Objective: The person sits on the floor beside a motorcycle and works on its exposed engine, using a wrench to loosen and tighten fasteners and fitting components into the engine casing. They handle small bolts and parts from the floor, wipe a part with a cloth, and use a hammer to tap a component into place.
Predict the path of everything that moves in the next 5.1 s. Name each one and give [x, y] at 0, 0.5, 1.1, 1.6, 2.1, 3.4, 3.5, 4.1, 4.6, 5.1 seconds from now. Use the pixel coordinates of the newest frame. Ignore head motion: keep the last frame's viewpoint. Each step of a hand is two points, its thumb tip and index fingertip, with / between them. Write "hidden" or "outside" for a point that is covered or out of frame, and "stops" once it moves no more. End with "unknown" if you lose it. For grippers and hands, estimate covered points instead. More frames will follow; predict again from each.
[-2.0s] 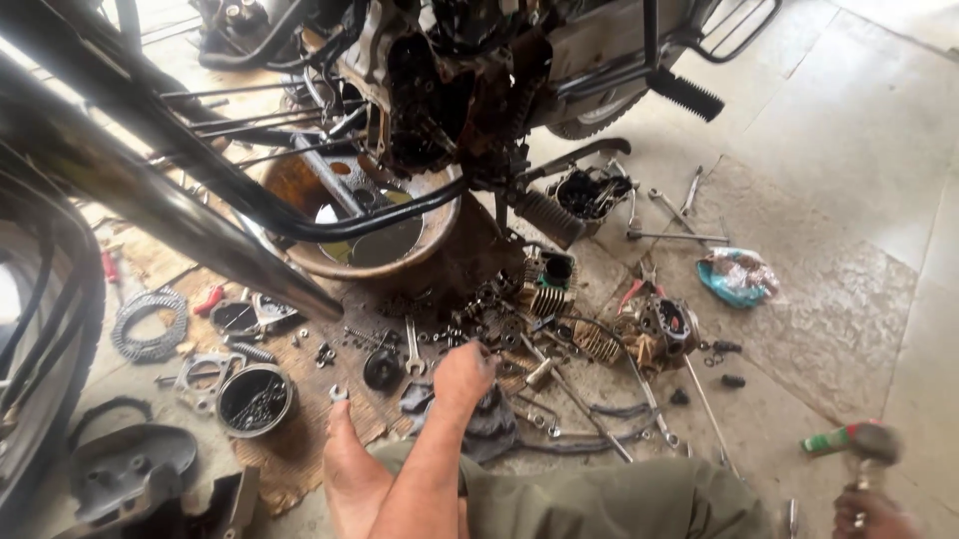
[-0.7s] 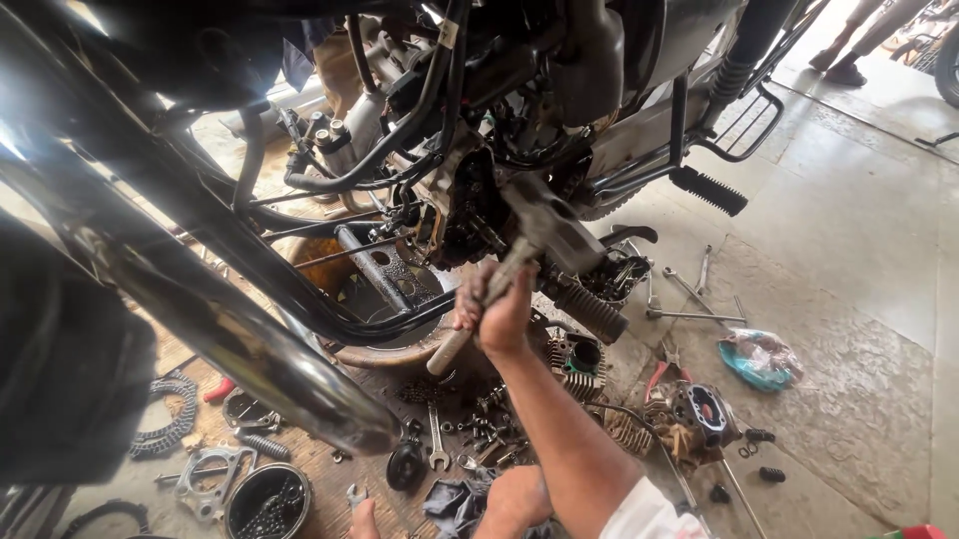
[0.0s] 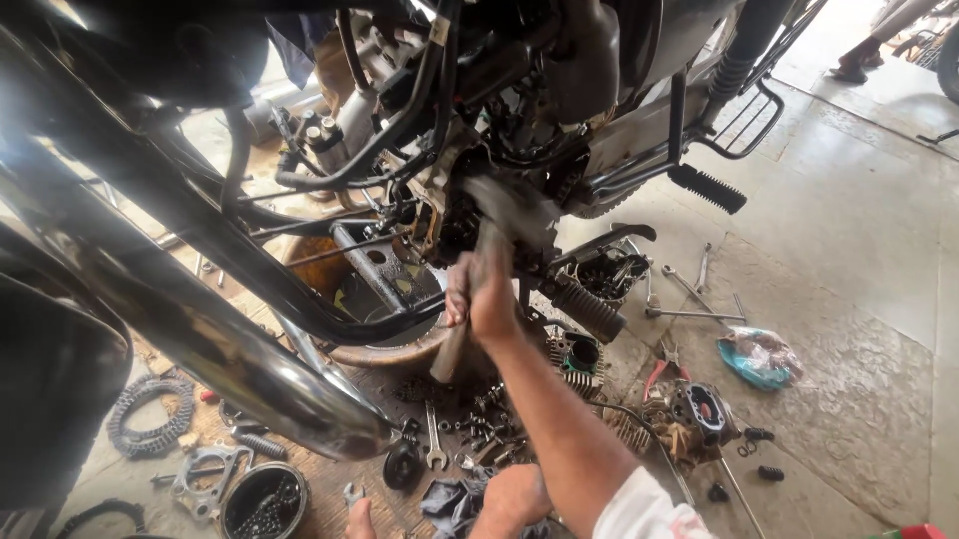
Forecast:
heavy steel hammer: [489, 252] [493, 249] [483, 241] [514, 263] [479, 246] [494, 256] [515, 283] [472, 262] [507, 278] [458, 256]
right hand: [509, 245]/[470, 287] [509, 253]/[468, 292] [497, 239]/[460, 283] [517, 262]/[473, 299] [505, 249]/[461, 288] [504, 263]/[467, 300] [511, 280]/[466, 307] [485, 262]/[454, 290] [512, 273]/[463, 299] [477, 255]/[442, 293]

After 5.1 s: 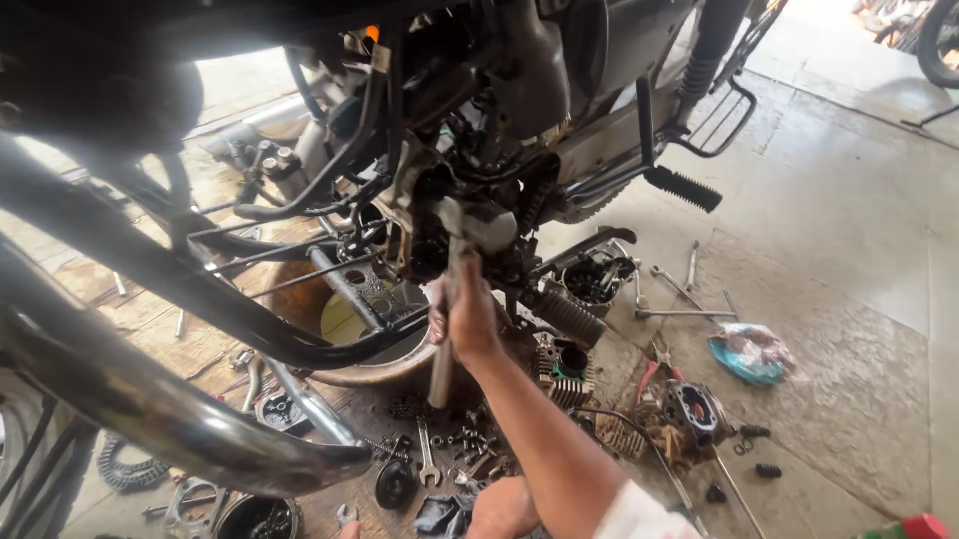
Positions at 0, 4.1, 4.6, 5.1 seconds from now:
grey rubber wiring boot: [527, 82] [527, 82] [565, 118] [542, 102]
black engine cable: [481, 175] [622, 201] [552, 191] [526, 186]
left hand: [551, 499]/[543, 496] [556, 196]/[542, 160] [542, 200]/[518, 166] [531, 196]/[499, 155]

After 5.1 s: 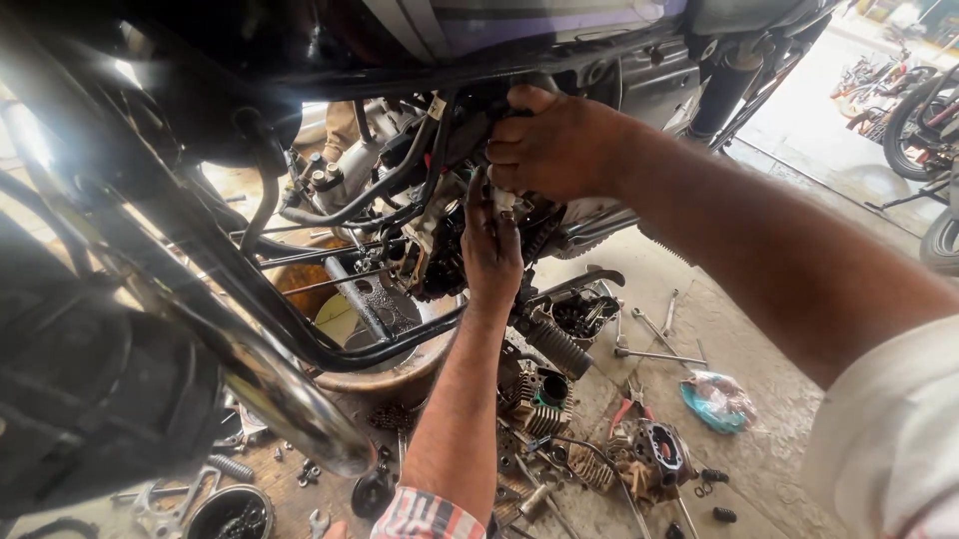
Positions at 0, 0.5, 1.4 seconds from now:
black engine cable: [484, 195] [490, 197] [485, 231]
left hand: [502, 211]/[477, 172] [501, 212]/[488, 174] [485, 270]/[501, 268]
right hand: [547, 184]/[503, 179] [526, 193]/[523, 170] [518, 185]/[525, 156]

